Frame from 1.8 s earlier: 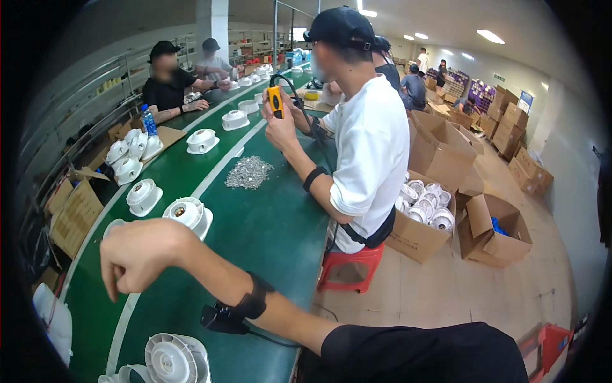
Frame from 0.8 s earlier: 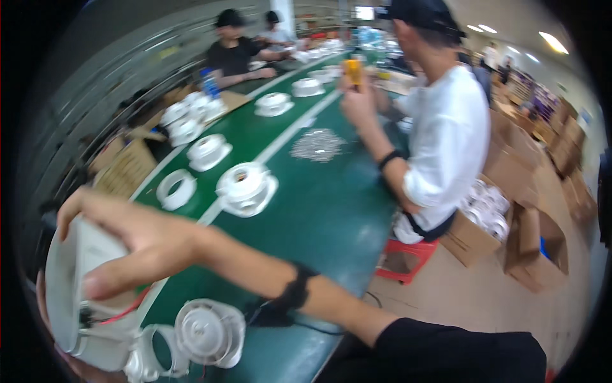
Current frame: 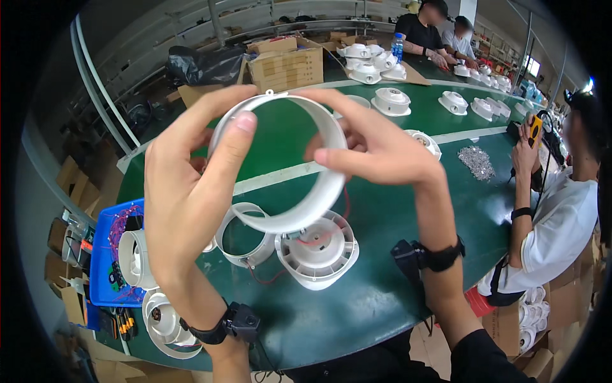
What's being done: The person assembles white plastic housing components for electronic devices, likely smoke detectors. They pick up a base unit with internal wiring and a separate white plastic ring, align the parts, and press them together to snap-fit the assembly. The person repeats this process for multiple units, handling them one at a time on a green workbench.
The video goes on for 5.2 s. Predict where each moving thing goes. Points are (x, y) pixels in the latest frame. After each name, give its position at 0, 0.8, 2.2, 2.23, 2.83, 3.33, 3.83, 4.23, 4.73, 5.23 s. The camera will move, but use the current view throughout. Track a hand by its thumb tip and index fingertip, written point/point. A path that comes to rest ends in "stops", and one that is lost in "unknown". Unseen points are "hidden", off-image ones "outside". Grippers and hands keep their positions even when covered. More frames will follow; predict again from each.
white plastic ring with red wire: (277, 161) (217, 151) stops
white plastic ring with red wire: (245, 235) (245, 235) (290, 198) (292, 183) (280, 147) (286, 135) (276, 133) (293, 131) (278, 133) (267, 133)
left hand: (242, 112)/(248, 89) (101, 202)/(102, 166) (230, 183)/(230, 172) (231, 181)/(231, 166) (240, 145)/(230, 114) (291, 168)/(249, 73) (293, 126)/(241, 60) (237, 96)/(244, 68) (288, 128)/(257, 74) (289, 127)/(250, 73)
right hand: (321, 157)/(298, 102) (257, 196)/(251, 170) (284, 148)/(278, 136) (291, 141)/(283, 128) (312, 92)/(289, 76) (318, 72)/(328, 118) (295, 95)/(313, 128) (338, 66)/(322, 108) (306, 87)/(304, 122) (301, 108)/(302, 137)

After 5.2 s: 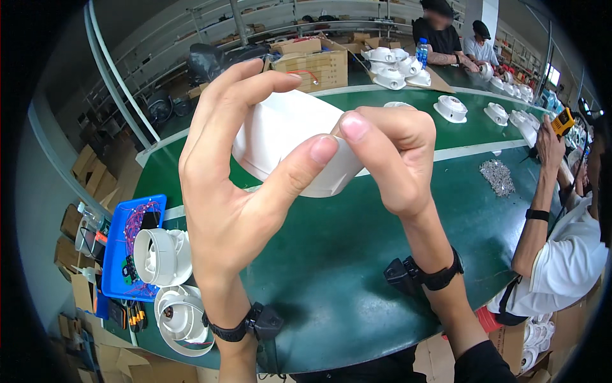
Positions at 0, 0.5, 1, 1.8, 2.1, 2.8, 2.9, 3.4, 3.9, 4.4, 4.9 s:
white plastic ring with red wire: (296, 144) (295, 144) (290, 147) (291, 146) (288, 147) (283, 126) (277, 120) (306, 93) (292, 93) (298, 100) (324, 119)
left hand: (328, 146)/(284, 82) (328, 148)/(285, 82) (319, 145)/(279, 81) (320, 153)/(279, 80) (318, 151)/(275, 80) (318, 140)/(252, 84) (313, 152)/(237, 76) (295, 132)/(208, 45) (227, 105)/(223, 59) (262, 114)/(229, 60) (322, 157)/(255, 64)
right hand: (341, 126)/(338, 155) (341, 137)/(338, 159) (330, 140)/(326, 162) (336, 137)/(328, 161) (335, 137)/(324, 160) (360, 89)/(346, 67) (362, 69)/(348, 50) (352, 90)/(355, 45) (367, 91)/(344, 56) (361, 91)/(336, 80) (365, 176)/(356, 41)

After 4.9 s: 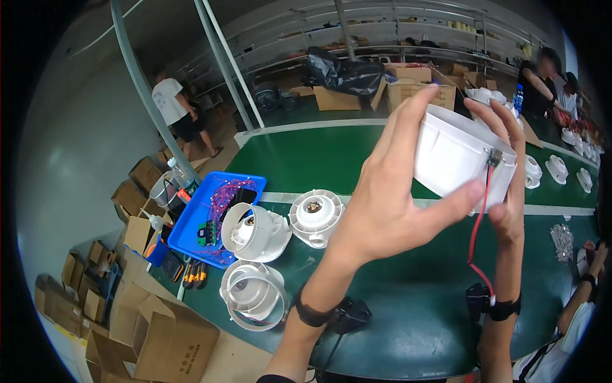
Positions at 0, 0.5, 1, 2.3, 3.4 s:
white plastic ring with red wire: (464, 158) (450, 162) (461, 166) (313, 171) (313, 171)
white base unit with brass center: (317, 216) (317, 216) (317, 216) (327, 217) (358, 176)
white base unit with fitted ring: (254, 232) (254, 232) (254, 232) (254, 232) (277, 224)
left hand: (471, 189)/(426, 97) (433, 136)/(417, 101) (420, 133)/(421, 108) (447, 289)/(455, 261) (454, 285)/(458, 280)
right hand: (499, 210)/(492, 98) (500, 190)/(471, 121) (493, 206)/(471, 145) (334, 238)/(319, 203) (296, 243)/(297, 234)

